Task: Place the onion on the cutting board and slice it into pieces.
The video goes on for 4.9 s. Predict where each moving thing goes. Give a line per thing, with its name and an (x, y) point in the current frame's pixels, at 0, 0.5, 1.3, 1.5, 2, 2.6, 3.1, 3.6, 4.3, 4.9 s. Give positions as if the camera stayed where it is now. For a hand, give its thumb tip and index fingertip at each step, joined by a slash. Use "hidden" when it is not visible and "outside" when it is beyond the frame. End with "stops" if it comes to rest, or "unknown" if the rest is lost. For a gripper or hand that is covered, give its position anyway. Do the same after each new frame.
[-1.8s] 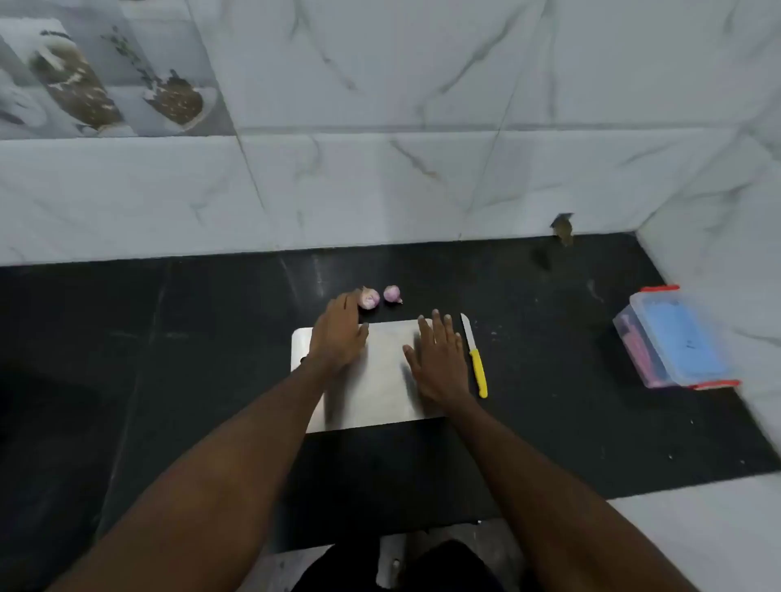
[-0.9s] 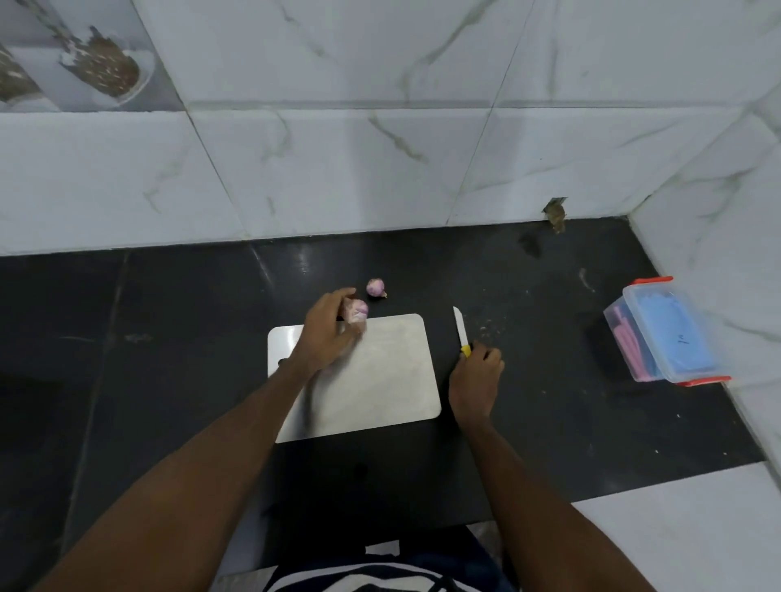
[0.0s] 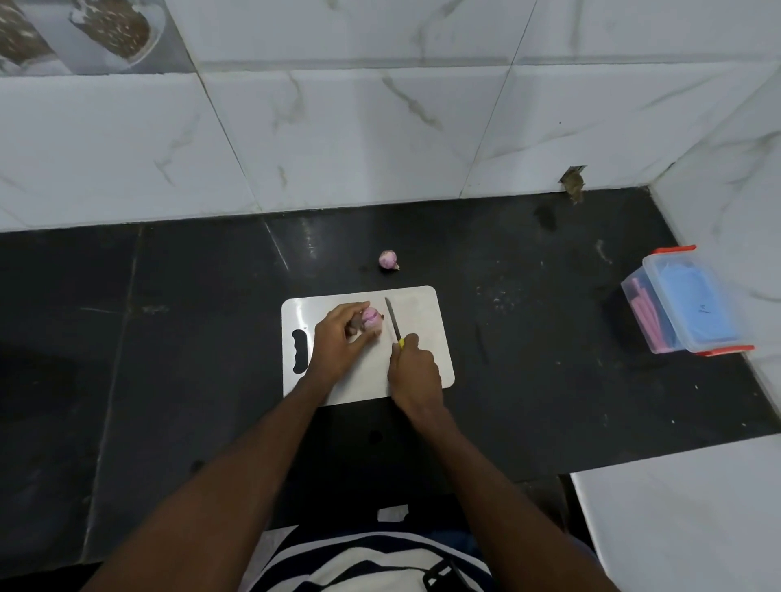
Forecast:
yellow-handled knife: (400, 341) (387, 335) (384, 328) (388, 340) (383, 320) (388, 338) (390, 351) (394, 353) (403, 342) (390, 334)
left hand: (378, 329)/(368, 308) (374, 324)/(369, 307) (373, 325)/(367, 307) (376, 325)/(369, 305) (373, 320)/(368, 302) (373, 319)/(367, 301) (363, 321)/(364, 301) (371, 331)/(362, 309) (381, 316)/(371, 301) (375, 322)/(371, 302)
right hand: (399, 343)/(407, 351) (389, 341)/(398, 343) (388, 337)/(393, 343) (389, 345)/(397, 354) (388, 334)/(393, 336) (389, 341)/(397, 347) (409, 370)/(404, 364) (408, 368)/(405, 366) (401, 347)/(410, 354) (390, 340)/(403, 324)

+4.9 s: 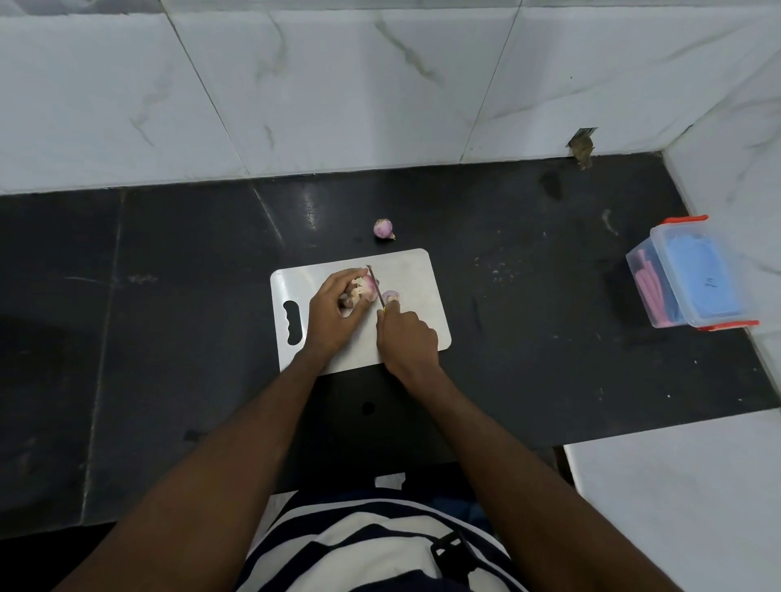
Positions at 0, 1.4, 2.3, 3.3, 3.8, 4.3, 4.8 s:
smaller red onion: (383, 228) (383, 228) (383, 228) (383, 228) (383, 228) (389, 234) (385, 275)
yellow-handled knife: (383, 306) (380, 301) (379, 303) (407, 337) (417, 329) (413, 329) (416, 320)
small onion end slice: (390, 298) (390, 298) (390, 298) (410, 311) stops
round onion slice: hidden hidden (385, 285) (408, 298) (418, 292) stops
left hand: (369, 294)/(364, 273) (369, 293)/(361, 275) (366, 292)/(358, 275) (363, 301)/(352, 281) (360, 298)/(340, 276) (384, 243)/(393, 218) (394, 280)/(387, 267)
right hand: (383, 312)/(398, 296) (390, 311)/(396, 300) (389, 318)/(393, 309) (410, 347)/(415, 348) (416, 336)/(423, 340) (413, 335)/(421, 340) (415, 326)/(424, 331)

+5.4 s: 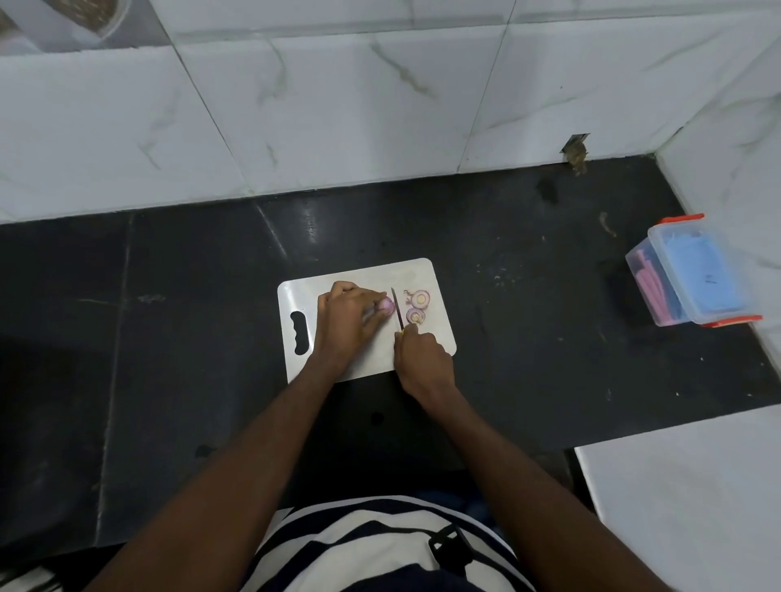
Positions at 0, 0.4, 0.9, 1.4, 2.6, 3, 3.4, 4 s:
yellow-handled knife: (402, 328) (397, 327) (394, 318) (395, 333) (414, 327) (414, 327) (414, 328) (407, 311)
left hand: (389, 305)/(386, 307) (385, 303)/(383, 300) (385, 302)/(380, 298) (379, 301)/(374, 296) (387, 299)/(382, 286) (392, 304)/(395, 276) (397, 308)/(403, 277) (391, 295)/(387, 285)
right hand: (401, 333)/(413, 336) (396, 331)/(407, 336) (394, 324)/(403, 328) (397, 341)/(405, 346) (414, 330)/(424, 328) (418, 332)/(421, 286) (416, 338)/(427, 321) (406, 311)/(417, 319)

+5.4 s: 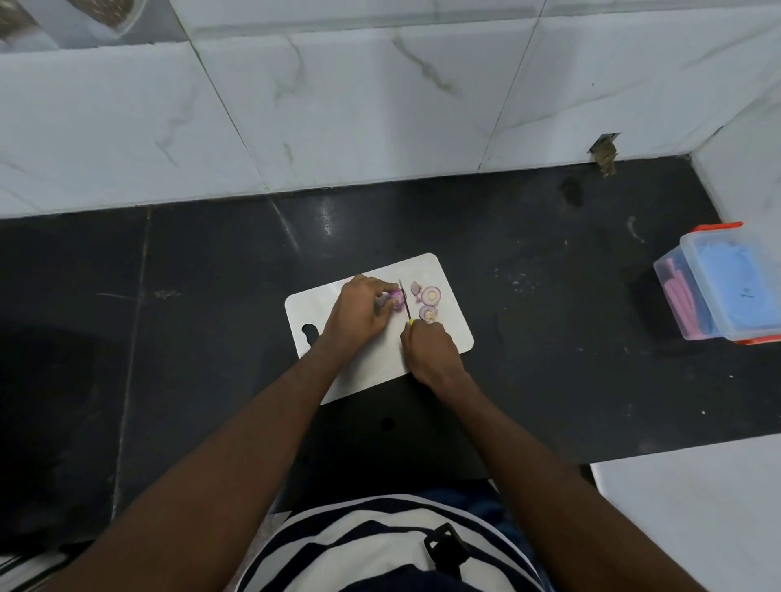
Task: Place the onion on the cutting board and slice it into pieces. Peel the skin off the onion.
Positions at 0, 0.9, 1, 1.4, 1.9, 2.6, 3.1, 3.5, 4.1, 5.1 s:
smaller red onion: (395, 298) (394, 305) (395, 307) (373, 307) (393, 306) (398, 289) (392, 299) (387, 313) (382, 315) (409, 311)
yellow-handled knife: (410, 320) (431, 343) (428, 346) (421, 340) (412, 301) (419, 299) (407, 297) (398, 311) (409, 323) (414, 331)
left hand: (396, 296)/(398, 289) (397, 312)/(391, 295) (400, 314)/(393, 299) (379, 316)/(374, 298) (393, 309)/(392, 294) (403, 295)/(397, 280) (397, 305)/(393, 293) (393, 320)/(392, 301) (388, 319)/(381, 306) (398, 325)/(398, 309)
right hand: (418, 330)/(418, 337) (433, 348)/(441, 361) (429, 348)/(439, 364) (422, 343)/(434, 353) (419, 309)/(412, 319) (411, 296)/(418, 298) (404, 301)/(412, 308) (397, 322)/(406, 317) (409, 328)/(416, 330) (407, 321)/(402, 302)

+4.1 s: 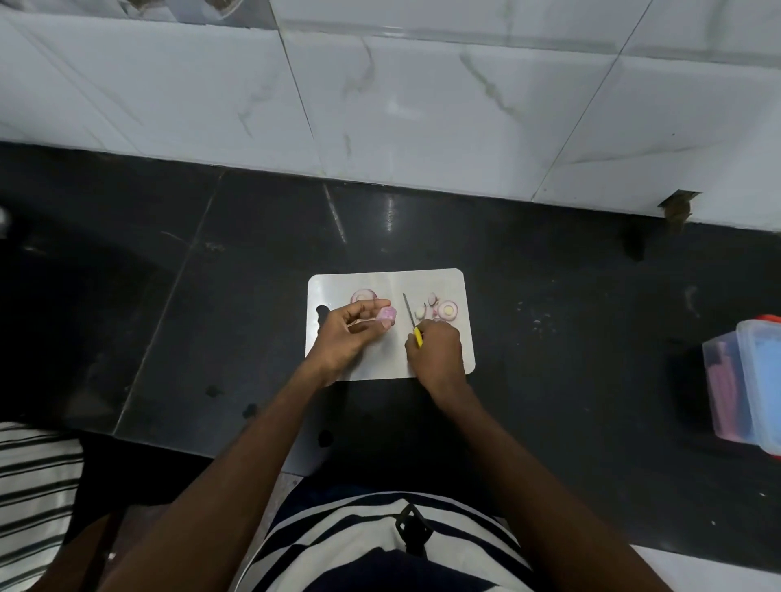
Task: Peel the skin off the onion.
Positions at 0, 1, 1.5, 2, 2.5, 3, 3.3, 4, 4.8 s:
smaller red onion: (387, 315) (411, 317) (409, 309) (409, 308) (411, 314) (414, 319) (416, 319) (415, 320) (407, 309)
left hand: (390, 319)/(389, 306) (397, 328)/(402, 313) (402, 315)/(399, 302) (398, 308)/(395, 301) (403, 322)/(396, 308) (404, 312)/(411, 302) (401, 313)/(401, 310) (410, 322)/(406, 302) (391, 302)/(393, 302)
right hand: (414, 335)/(420, 340) (406, 326)/(408, 308) (406, 314)/(408, 297) (403, 312)/(405, 298) (410, 313)/(407, 301) (413, 316)/(410, 312) (417, 314)/(410, 312) (416, 313)/(413, 313) (410, 305)/(402, 301)

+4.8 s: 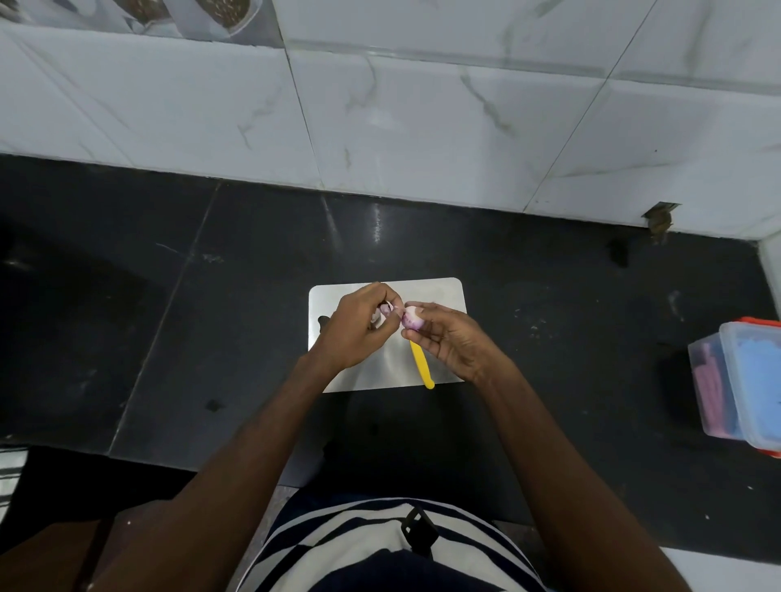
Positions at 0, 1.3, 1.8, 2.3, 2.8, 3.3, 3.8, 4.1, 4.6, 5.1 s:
smaller red onion: (412, 317) (417, 324) (411, 321) (415, 319) (417, 319) (420, 319) (420, 318) (422, 316) (439, 317) (450, 321)
left hand: (397, 311)/(399, 311) (398, 305)/(415, 302) (396, 315)/(401, 305) (407, 313)/(407, 296) (407, 319)/(409, 309) (406, 316)/(406, 314) (403, 318)/(410, 305) (410, 322)/(413, 311) (444, 329)/(432, 317) (445, 320)/(444, 316)
right hand: (415, 313)/(406, 310) (417, 326)/(411, 322) (413, 318)/(405, 316) (411, 322)/(417, 317) (421, 316)/(417, 316) (424, 311)/(417, 316) (422, 311)/(419, 319) (427, 313)/(422, 319) (444, 311)/(440, 316) (450, 319)/(444, 320)

